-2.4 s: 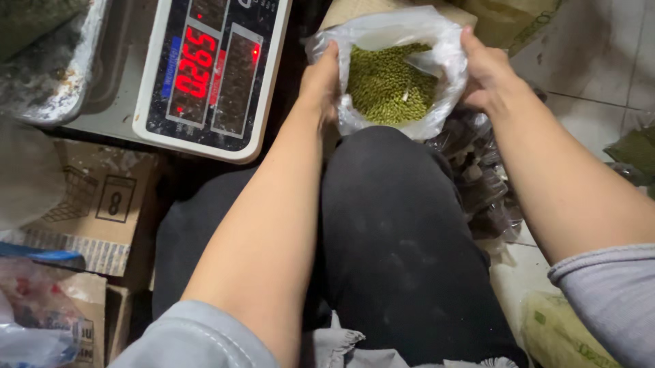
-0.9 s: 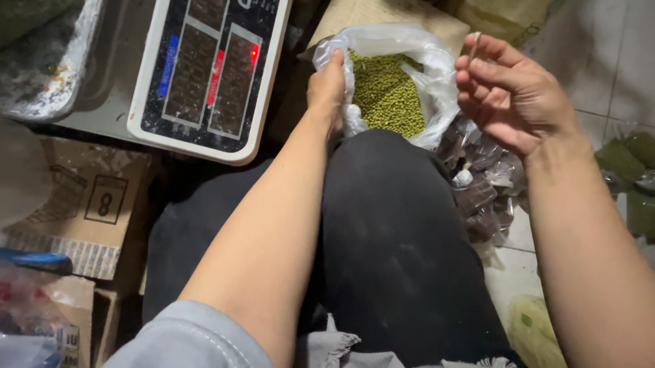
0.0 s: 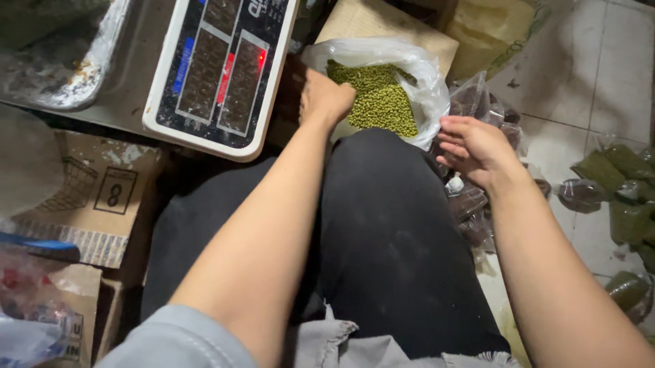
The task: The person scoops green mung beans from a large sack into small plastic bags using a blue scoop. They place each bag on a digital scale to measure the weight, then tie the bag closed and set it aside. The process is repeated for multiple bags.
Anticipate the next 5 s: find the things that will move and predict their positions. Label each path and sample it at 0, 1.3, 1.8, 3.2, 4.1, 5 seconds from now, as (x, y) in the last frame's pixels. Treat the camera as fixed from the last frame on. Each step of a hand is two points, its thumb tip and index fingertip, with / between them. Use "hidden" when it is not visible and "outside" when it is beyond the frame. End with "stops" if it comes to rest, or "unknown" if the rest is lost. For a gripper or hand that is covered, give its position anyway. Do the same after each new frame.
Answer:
small clear bag of mung beans: (41, 18) (41, 18) (41, 18) (41, 18) outside (53, 4)
left hand: (347, 85)/(315, 71) (72, 247)/(78, 217) outside outside outside outside
right hand: (446, 122)/(444, 119) (139, 241)/(142, 212) (24, 287)/outside unknown

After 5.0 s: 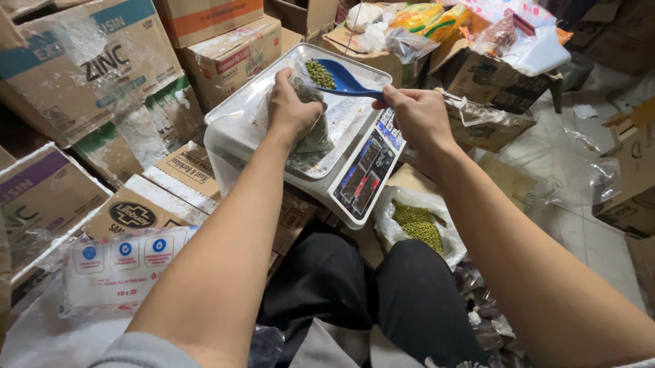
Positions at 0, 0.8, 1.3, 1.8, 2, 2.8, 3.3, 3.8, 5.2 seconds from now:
blue plastic scoop: (336, 79) (346, 66) (336, 65) (336, 62) (339, 62) (406, 125) (453, 205) (439, 188) (190, 190)
small clear bag of mung beans: (310, 121) (307, 117) (307, 115) (306, 114) (308, 115) (296, 110) stops
left hand: (319, 104)/(287, 69) (313, 98)/(274, 63) (311, 102)/(272, 66) (309, 100)/(268, 65) (308, 99)/(265, 63) (347, 104)/(329, 68) (419, 178)/(428, 153) (397, 178)/(388, 153) (146, 159)/(110, 145)
right hand: (388, 87)/(377, 106) (406, 79)/(390, 96) (386, 71)/(382, 83) (384, 70)/(383, 80) (388, 73)/(387, 84) (464, 152)/(447, 164) (477, 232)/(479, 230) (475, 224)/(463, 227) (216, 178)/(217, 171)

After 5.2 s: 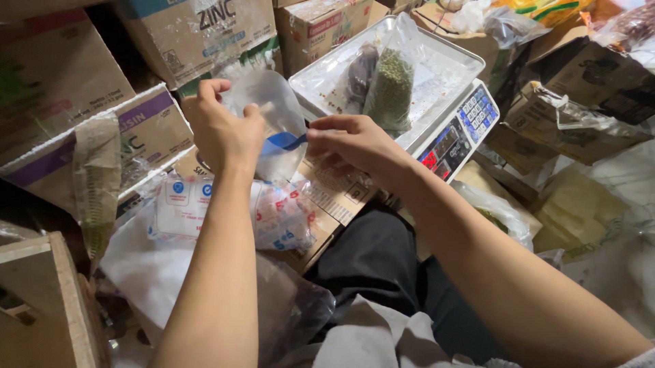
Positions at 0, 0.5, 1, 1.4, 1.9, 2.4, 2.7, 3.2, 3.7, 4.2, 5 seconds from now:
blue plastic scoop: (278, 144) (303, 135) stops
small clear bag of mung beans: (390, 87) (390, 87) (388, 92) (396, 107) (467, 114) (533, 242) (547, 259) (573, 258) (582, 263) (550, 265) (538, 284)
left hand: (249, 108)/(223, 90) (274, 59)/(254, 42) (408, 20)/(376, 10) (412, 49)/(396, 51) (501, 58)/(488, 71) (567, 189)/(556, 177) (569, 220)/(573, 214) (584, 247)/(580, 237) (627, 275)/(653, 230) (542, 280)/(573, 265) (568, 285)/(569, 279)
right hand: (313, 136)/(309, 130) (362, 110)/(359, 93) (412, 47)/(427, 35) (430, 59)/(434, 64) (523, 66)/(521, 71) (611, 237)/(624, 228) outside (550, 270)/(573, 231) (565, 274)/(559, 259) (575, 265)/(583, 233) (607, 279)/(578, 300)

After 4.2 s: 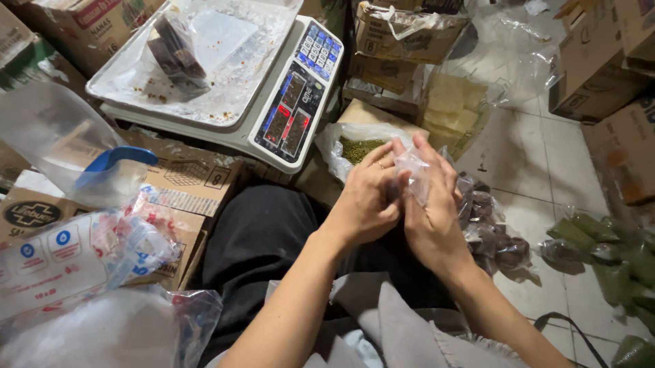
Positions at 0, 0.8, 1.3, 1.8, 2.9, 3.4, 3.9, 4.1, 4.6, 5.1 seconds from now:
small clear bag of mung beans: (408, 182) (409, 203) (416, 195) (410, 196) (410, 193) (500, 170) (417, 159) (398, 147) (408, 183) (403, 207)
left hand: (399, 200)/(415, 174) (420, 195)/(420, 188) (434, 199)/(425, 186) (434, 155)/(449, 164) (458, 165)/(453, 150) (469, 95)/(465, 103) (397, 136)/(391, 142) (390, 139)/(387, 139) (414, 144)/(420, 144) (433, 165)/(431, 157)
right hand: (401, 177)/(403, 144) (432, 177)/(419, 207) (454, 171)/(444, 197) (478, 76)/(461, 76) (478, 159)/(457, 167) (457, 143)/(454, 132) (378, 160)/(359, 152) (382, 156)/(377, 157) (425, 158)/(423, 163) (442, 153)/(429, 156)

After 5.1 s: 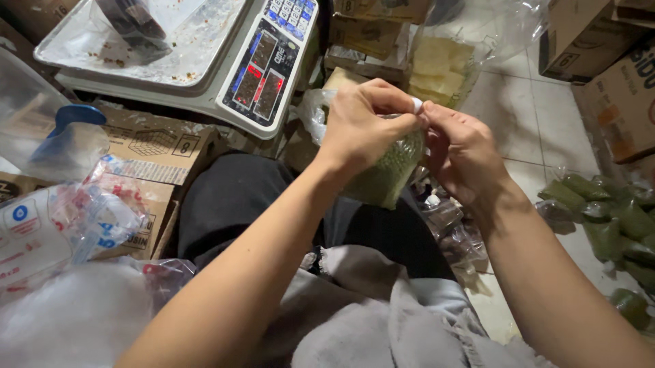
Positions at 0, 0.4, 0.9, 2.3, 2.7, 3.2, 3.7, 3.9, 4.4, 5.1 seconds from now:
small clear bag of mung beans: (389, 167) (404, 178) (405, 180) (397, 166) (394, 174) (391, 181) (395, 184) (395, 178) (403, 176) (376, 172)
left hand: (418, 118)/(417, 111) (422, 116)/(412, 114) (408, 121)/(406, 121) (412, 115)/(403, 109) (406, 114)/(397, 117) (404, 110)/(394, 105) (406, 125)/(414, 88) (409, 127)/(414, 105) (419, 124)/(422, 123) (334, 126)/(349, 127)
right hand: (429, 107)/(415, 111) (440, 101)/(424, 108) (410, 120)/(408, 112) (423, 118)/(450, 85) (419, 130)/(414, 115) (413, 131)/(416, 121) (417, 126)/(416, 132) (419, 116)/(416, 122) (435, 95)/(427, 119) (474, 25)/(458, 71)

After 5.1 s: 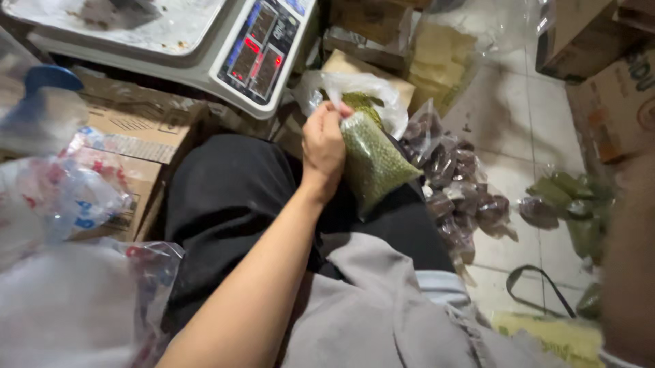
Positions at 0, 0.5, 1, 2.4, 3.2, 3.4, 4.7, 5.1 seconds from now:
small clear bag of mung beans: (375, 159) (386, 163) (395, 160) (475, 281) outside outside hidden hidden
left hand: (332, 111)/(347, 113) (368, 94)/(377, 94) (401, 97)/(404, 90) (534, 249)/(512, 233) (585, 290)/(564, 244) (579, 289)/(560, 250) (493, 169)/(484, 149) (414, 150)/(407, 130)
right hand: (478, 0)/(460, 51) (360, 70)/(374, 108) (398, 58)/(401, 96) (494, 263)/(478, 260) outside outside/(654, 260) (575, 211)/(572, 210) (505, 173)/(505, 175)

